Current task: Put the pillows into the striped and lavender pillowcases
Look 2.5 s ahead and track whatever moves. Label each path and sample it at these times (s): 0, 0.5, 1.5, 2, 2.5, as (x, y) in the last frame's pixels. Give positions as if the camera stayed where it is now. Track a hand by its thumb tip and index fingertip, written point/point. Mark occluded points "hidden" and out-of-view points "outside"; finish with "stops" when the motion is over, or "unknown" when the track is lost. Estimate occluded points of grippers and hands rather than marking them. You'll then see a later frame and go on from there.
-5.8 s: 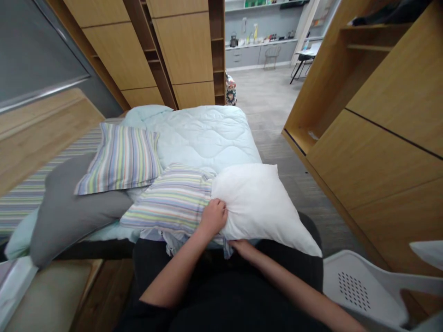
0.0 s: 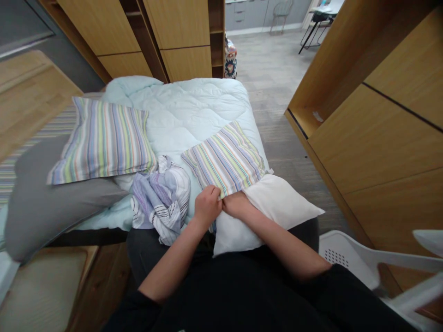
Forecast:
white pillow: (262, 208) (246, 214) (220, 207) (219, 203) (217, 199)
striped pillowcase: (224, 160) (225, 157) (226, 150) (228, 150) hidden
left hand: (217, 198)/(218, 197) (227, 185)/(230, 180) (241, 162)/(241, 163) (245, 183)/(246, 185) (240, 212)/(245, 215)
right hand: (219, 209)/(219, 201) (263, 197)/(268, 177) (231, 179)/(231, 174) unknown

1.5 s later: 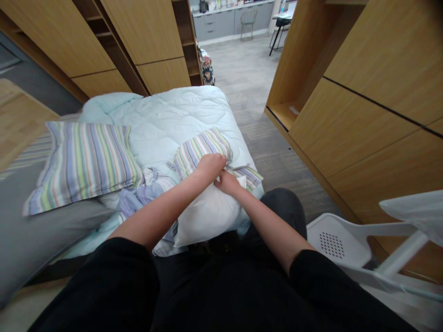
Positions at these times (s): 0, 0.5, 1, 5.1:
white pillow: (209, 210) (208, 207) (206, 203) (201, 199)
left hand: (221, 164)/(221, 165) (227, 183)/(229, 184) (228, 212)/(235, 214) (213, 195)/(221, 191)

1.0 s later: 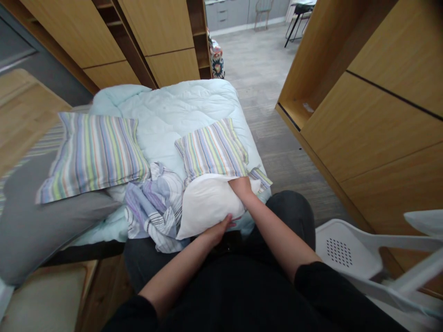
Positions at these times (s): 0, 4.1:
left hand: (233, 212)/(239, 214) (219, 195)/(227, 191)

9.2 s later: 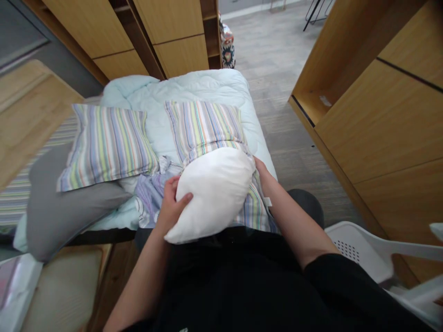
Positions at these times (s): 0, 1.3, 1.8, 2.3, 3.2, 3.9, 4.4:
white pillow: (213, 190) (215, 168) (212, 168) (212, 166) (213, 167) (212, 171) (205, 170)
striped pillowcase: hidden (210, 145) (209, 143) (204, 145) (205, 163) (209, 164) (209, 173)
left hand: (192, 196)/(181, 181) (212, 192)/(215, 188) (213, 191)/(216, 178) (208, 199)/(205, 194) (203, 201)/(202, 195) (204, 197)/(199, 197) (200, 180)/(192, 186)

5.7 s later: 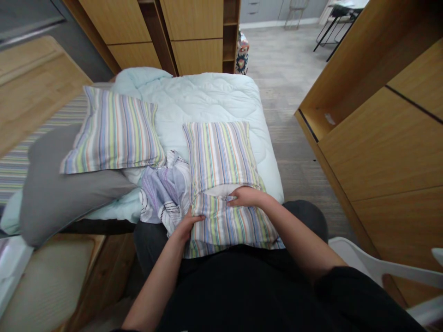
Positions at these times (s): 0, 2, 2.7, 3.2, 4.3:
left hand: (205, 216)/(201, 202) (212, 206)/(208, 210) (222, 194)/(215, 186) (224, 193)/(223, 181) (202, 167)/(202, 170)
right hand: (229, 206)/(231, 205) (244, 215)/(238, 205) (244, 191)/(246, 182) (242, 193)/(237, 180) (244, 168)/(243, 171)

